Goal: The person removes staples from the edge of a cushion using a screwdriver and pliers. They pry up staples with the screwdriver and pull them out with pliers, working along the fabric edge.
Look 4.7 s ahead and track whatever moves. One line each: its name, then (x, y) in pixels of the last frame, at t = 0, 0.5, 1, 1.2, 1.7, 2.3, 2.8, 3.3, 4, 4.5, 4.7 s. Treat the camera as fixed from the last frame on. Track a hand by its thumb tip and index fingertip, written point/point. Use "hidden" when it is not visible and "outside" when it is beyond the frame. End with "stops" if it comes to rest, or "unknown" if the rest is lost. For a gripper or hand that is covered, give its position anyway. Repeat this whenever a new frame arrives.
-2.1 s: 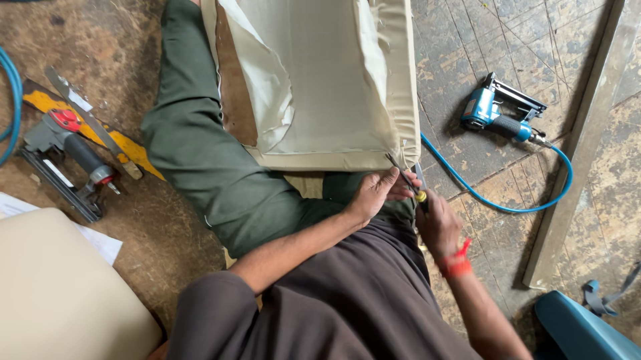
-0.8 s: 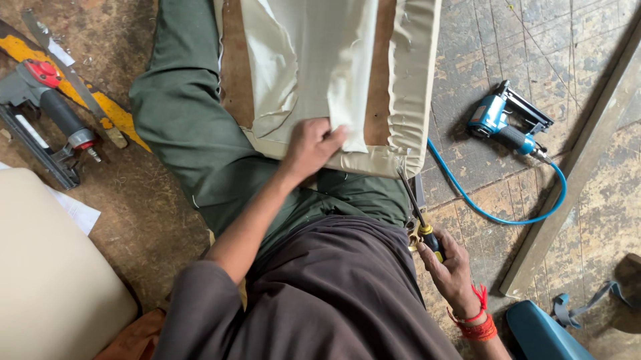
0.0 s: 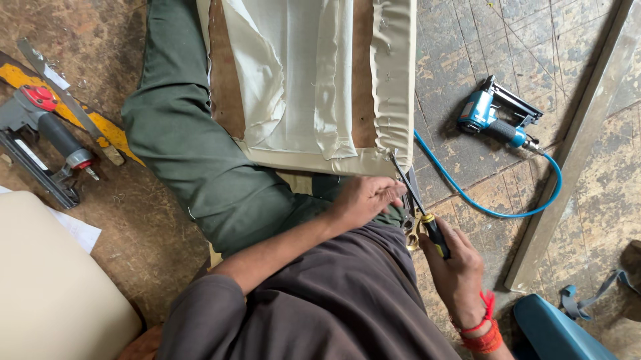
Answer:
screwdriver with black and yellow handle: (424, 212) (426, 218) (427, 214) (431, 212) (421, 216) (417, 205) (402, 229) (423, 197) (456, 173) (430, 200) (430, 200)
black pincer pliers: hidden hidden hidden hidden hidden hidden hidden hidden (407, 206) (419, 201) (460, 207)
cream upholstered cushion panel: (309, 58) (309, 58) (309, 58) (309, 58) (309, 58) (309, 58) (309, 58) (293, 64) (300, 61) (300, 64) (294, 70)
left hand: (401, 191)/(401, 192) (404, 181)/(415, 197) (404, 176)/(417, 195) (404, 175)/(419, 195) (406, 179)/(419, 189) (407, 178)/(417, 189) (383, 188)/(394, 190) (366, 165)/(365, 149) (375, 156)/(378, 148) (367, 159)/(376, 145) (369, 162)/(374, 143)
right hand: (423, 240)/(437, 218) (422, 246)/(436, 222) (428, 244)/(442, 221) (433, 243)/(446, 217) (440, 226)/(419, 231) (418, 234)/(408, 225) (420, 252)/(409, 241) (435, 219)/(437, 201) (431, 200)/(443, 187) (418, 207)/(427, 184) (462, 193)/(457, 187)

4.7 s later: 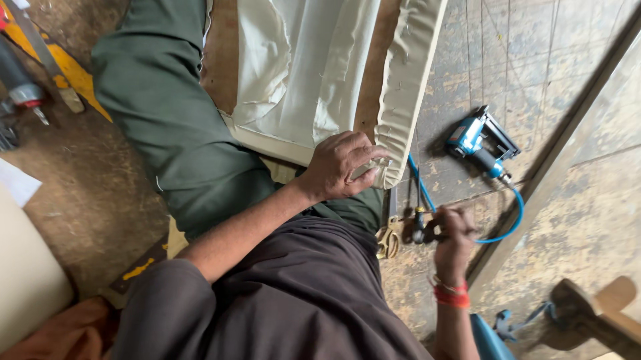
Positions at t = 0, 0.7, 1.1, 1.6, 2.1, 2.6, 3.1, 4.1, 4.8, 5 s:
black pincer pliers: (441, 230) (455, 158) (425, 161) (446, 115) (463, 145) (472, 138) (421, 151) (477, 133) (431, 88) (442, 100)
left hand: (373, 170)/(384, 153) (379, 165)/(387, 149) (383, 154)/(389, 138) (385, 152)/(390, 136) (380, 133)/(408, 141) (368, 127)/(372, 146) (370, 132)/(375, 146) (380, 128)/(397, 135) (369, 116)/(368, 141) (368, 115)/(368, 139)
right hand: (445, 217)/(441, 211) (463, 165)/(470, 123) (419, 168)/(424, 131) (492, 87)/(453, 97) (537, 127)/(493, 113) (513, 150)/(512, 87) (400, 146)/(399, 119) (567, 101)/(509, 93) (420, 98)/(449, 42) (441, 90)/(431, 76)

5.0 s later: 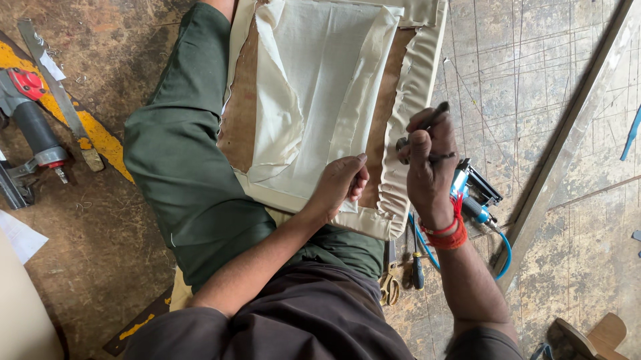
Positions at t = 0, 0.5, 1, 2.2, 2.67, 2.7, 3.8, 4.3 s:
black pincer pliers: (425, 140) (477, 102) (466, 146) (428, 83) (425, 103) (417, 106) (491, 101) (448, 62)
cream upholstered cushion panel: (330, 108) (330, 108) (330, 108) (342, 119) (340, 118) (339, 118) (340, 120) (339, 108)
left hand: (360, 156)/(361, 177) (364, 148)/(369, 165) (370, 143)/(383, 152) (380, 147)/(390, 152) (380, 149)/(391, 153) (380, 148)/(391, 152) (375, 126)/(372, 150) (378, 129)/(376, 151)
right hand: (424, 132)/(413, 123) (524, 43)/(491, 59) (531, 135)/(490, 87) (447, 20)/(425, 46) (417, 65)/(405, 85) (409, 60)/(399, 84) (531, 90)/(523, 36) (478, 16)/(457, 26)

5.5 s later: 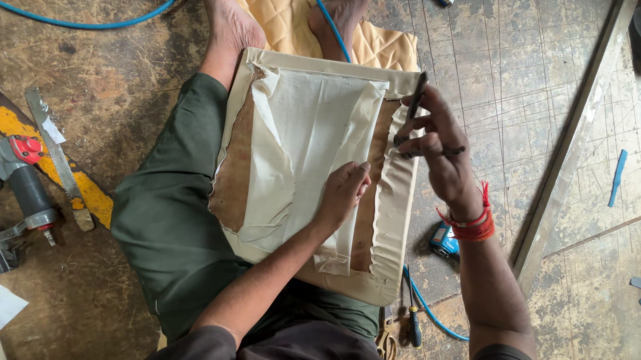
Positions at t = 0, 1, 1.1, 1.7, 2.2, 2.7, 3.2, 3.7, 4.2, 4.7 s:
black pincer pliers: (421, 130) (416, 91) (415, 89) (442, 152) (409, 145) (434, 97) (453, 159) (471, 121) (436, 70) (423, 54)
left hand: (364, 166)/(364, 185) (379, 188)/(368, 198) (374, 181)/(368, 193) (367, 163)/(373, 179) (364, 170)/(364, 191) (365, 178)/(366, 197) (375, 159)/(382, 181) (394, 101)/(395, 98) (394, 103)/(394, 93) (395, 104)/(396, 92)
right hand: (428, 140)/(422, 94) (425, 34)/(409, 57) (446, 29)/(428, 50) (494, 146)/(449, 98) (406, 155)/(400, 121) (471, 35)/(443, 56) (529, 154)/(475, 107) (543, 108)/(498, 84) (446, 78)/(439, 30) (456, 5)/(430, 29)

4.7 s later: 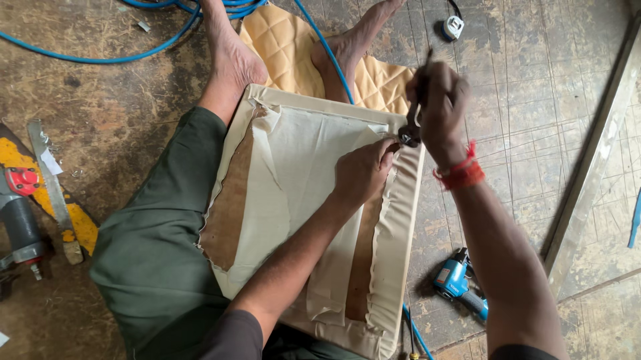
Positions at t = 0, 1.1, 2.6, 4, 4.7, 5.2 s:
black pincer pliers: (418, 108) (444, 119) (446, 103) (439, 266) (460, 284) (438, 280)
cream upholstered cushion panel: (312, 215) (315, 213) (321, 204) (318, 200) (318, 200) (334, 202)
left hand: (393, 152)/(393, 141) (376, 144)/(376, 144) (328, 131)/(338, 131) (57, 197)/(50, 201) (337, 140)/(336, 144) (409, 298)/(414, 281)
right hand: (447, 64)/(424, 84) (475, 87)/(451, 67) (525, 58)/(493, 62) (473, 262)/(475, 229) (503, 277)/(478, 261) (437, 271)/(444, 260)

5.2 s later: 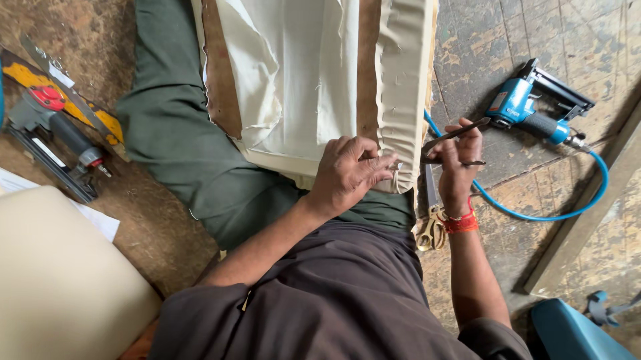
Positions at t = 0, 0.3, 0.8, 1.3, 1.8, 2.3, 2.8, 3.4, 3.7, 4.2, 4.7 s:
black pincer pliers: (451, 148) (451, 150) (481, 191) (394, 203) (420, 130) (459, 160) (536, 241) (438, 235) (441, 243) stops
cream upholstered cushion panel: (316, 70) (309, 77) (298, 88) (298, 93) (307, 91) (307, 73) (307, 73) (317, 77) (315, 86) (313, 73) (319, 84)
left hand: (388, 181)/(393, 162) (381, 173)/(382, 165) (373, 171)/(374, 162) (359, 168)/(366, 155) (356, 174)/(365, 165) (355, 172)/(380, 160) (252, 161)/(262, 179) (393, 199)/(394, 179) (386, 183)/(385, 176) (381, 114)/(360, 117) (379, 143)/(371, 140)
right hand: (449, 138)/(462, 121) (461, 136)/(462, 125) (572, 209)/(530, 167) (397, 234)/(422, 171) (449, 66)/(418, 92) (538, 108)/(476, 117) (605, 237)/(522, 204) (429, 236)/(441, 240) (432, 245)/(449, 247) (429, 249)/(451, 242) (431, 250)/(451, 236)

